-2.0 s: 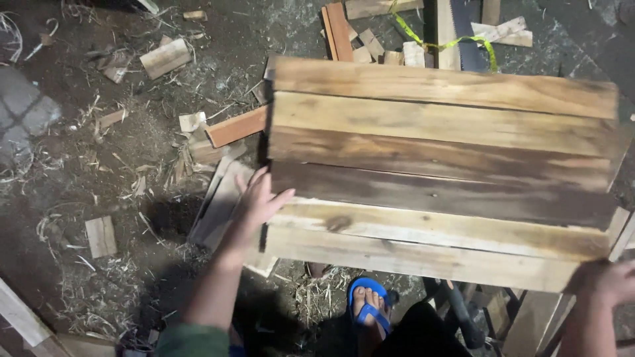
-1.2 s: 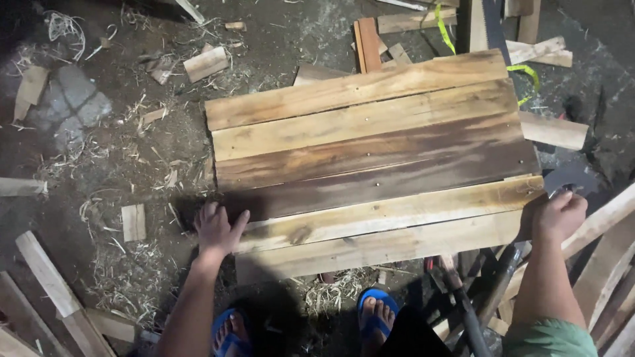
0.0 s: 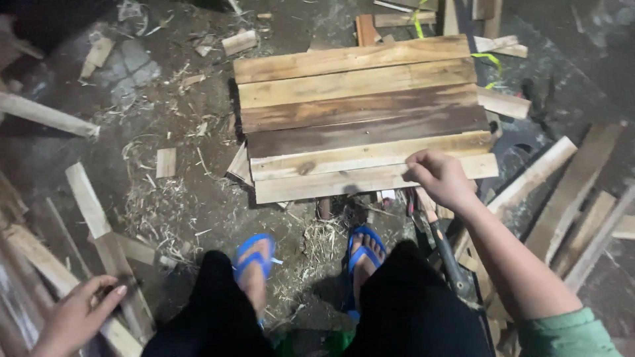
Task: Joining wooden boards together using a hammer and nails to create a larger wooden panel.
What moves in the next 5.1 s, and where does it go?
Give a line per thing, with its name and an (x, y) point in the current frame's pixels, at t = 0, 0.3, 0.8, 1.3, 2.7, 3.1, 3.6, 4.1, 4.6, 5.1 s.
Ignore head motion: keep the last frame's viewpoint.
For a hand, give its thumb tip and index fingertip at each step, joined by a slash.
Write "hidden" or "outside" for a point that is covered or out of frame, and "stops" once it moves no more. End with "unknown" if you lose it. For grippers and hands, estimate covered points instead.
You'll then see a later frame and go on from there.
claw hammer with black grip: (439, 238) (439, 238) (439, 238) (439, 238) (439, 238) (439, 238) (439, 238) (439, 238) (439, 238) (469, 229)
small metal nail: hidden hidden hidden hidden (362, 131) (353, 138) (338, 129) hidden hidden hidden
left hand: (121, 288)/(115, 278) (210, 221)/(210, 215) (296, 152)/(290, 153) (305, 138)/(295, 134) (328, 118)/(318, 109) (331, 143)/(326, 133) (333, 130)/(338, 123) (333, 142)/(339, 134) (337, 140)/(341, 137) (335, 135)/(338, 136)
right hand: (411, 168)/(409, 163) (401, 183)/(392, 172) (350, 159)/(348, 150) (342, 169)/(345, 165) (370, 126)/(373, 122) (358, 137)/(359, 135) (343, 138)/(341, 135) (340, 135)/(339, 135) (351, 148)/(353, 141) (466, 224)/(475, 223)

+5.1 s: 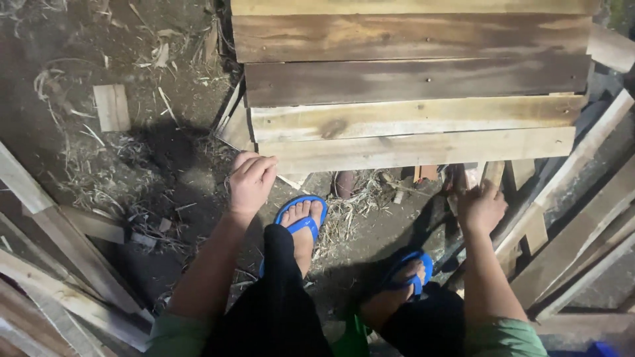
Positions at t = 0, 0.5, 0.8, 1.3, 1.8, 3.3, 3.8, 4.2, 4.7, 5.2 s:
claw hammer with black grip: (473, 186) (504, 210) (442, 199) (304, 187) (307, 183) (297, 187) (307, 184) (301, 183) (294, 188) (290, 185)
right hand: (468, 184)/(479, 178) (511, 231)/(516, 229) (442, 220)/(440, 218) (316, 207)/(327, 200) (314, 201)/(320, 200) (309, 205)/(319, 202) (312, 200)/(317, 200) (304, 200)/(318, 201) (305, 205)/(319, 204) (308, 203)/(307, 196)

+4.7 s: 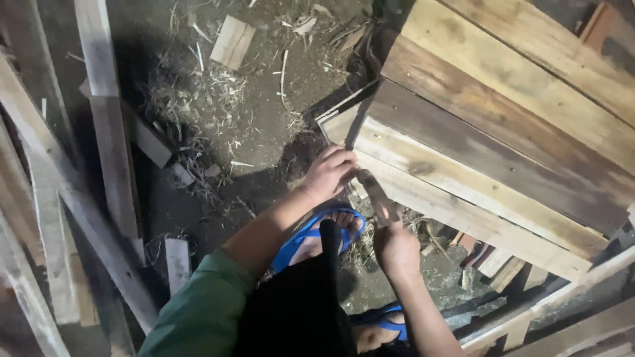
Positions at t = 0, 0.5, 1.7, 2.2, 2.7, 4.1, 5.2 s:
claw hammer with black grip: (380, 201) (377, 196) (393, 206) (391, 200) (400, 206) (386, 219) (382, 192)
right hand: (377, 219)/(387, 223) (378, 218)/(378, 210) (381, 221)/(387, 217) (381, 217)/(385, 216) (386, 218)/(387, 213) (379, 227)/(379, 213) (374, 204)/(377, 203)

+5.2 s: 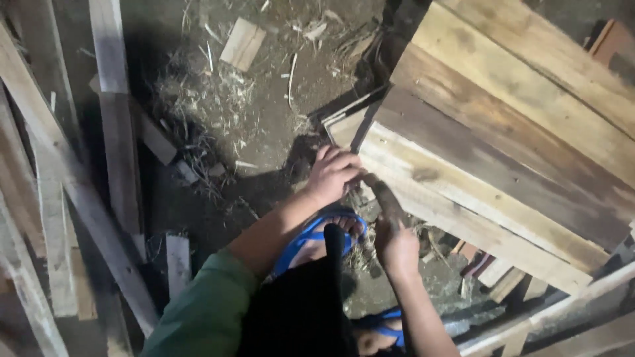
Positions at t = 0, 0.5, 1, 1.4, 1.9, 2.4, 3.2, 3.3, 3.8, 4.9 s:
claw hammer with black grip: (389, 208) (391, 212) (395, 216) (380, 213) (387, 213) (385, 218) (381, 211) (386, 209) (378, 210) (379, 228)
right hand: (381, 220)/(382, 219) (384, 220)/(384, 228) (382, 220)/(384, 214) (376, 226)/(378, 214) (381, 226)/(380, 218) (375, 232)/(378, 221) (375, 225)/(375, 218) (376, 225)/(378, 221) (371, 225)/(373, 211) (371, 238)/(375, 226)

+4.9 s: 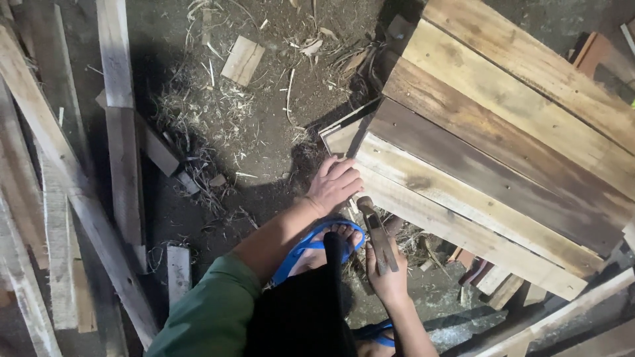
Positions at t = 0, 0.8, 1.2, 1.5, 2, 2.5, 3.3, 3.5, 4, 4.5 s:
claw hammer with black grip: (379, 236) (386, 243) (381, 243) (391, 238) (383, 216) (384, 219) (380, 216) (396, 224) (399, 228) (379, 217)
left hand: (362, 180)/(359, 180) (361, 183)/(360, 179) (361, 182)/(360, 179) (364, 184)/(359, 184) (350, 183)/(369, 165) stops
right hand: (371, 246)/(374, 234) (384, 262)/(392, 246) (378, 260)/(384, 249) (383, 249)/(383, 236) (376, 229)/(378, 224) (379, 229)/(381, 229) (377, 228)/(375, 217) (383, 226)/(384, 216) (384, 231)/(386, 218) (374, 232)/(378, 221)

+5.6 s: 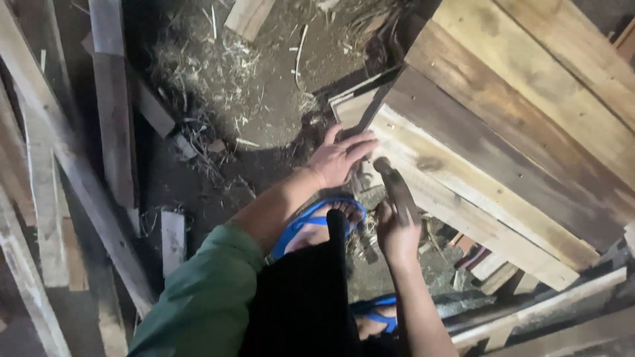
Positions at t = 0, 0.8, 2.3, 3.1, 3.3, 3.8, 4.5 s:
claw hammer with black grip: (397, 194) (394, 190) (411, 210) (377, 193) (398, 205) (397, 203) (374, 238)
left hand: (354, 158)/(377, 143) (359, 159)/(378, 146) (356, 158)/(377, 144) (359, 156)/(378, 139) (358, 155)/(377, 140) (357, 156)/(378, 140) (372, 164)/(387, 151)
right hand: (387, 206)/(392, 189) (382, 209)/(387, 206) (392, 210)/(391, 211) (377, 208)/(379, 207) (382, 203)/(386, 194) (375, 203)/(381, 194) (372, 259)/(383, 244)

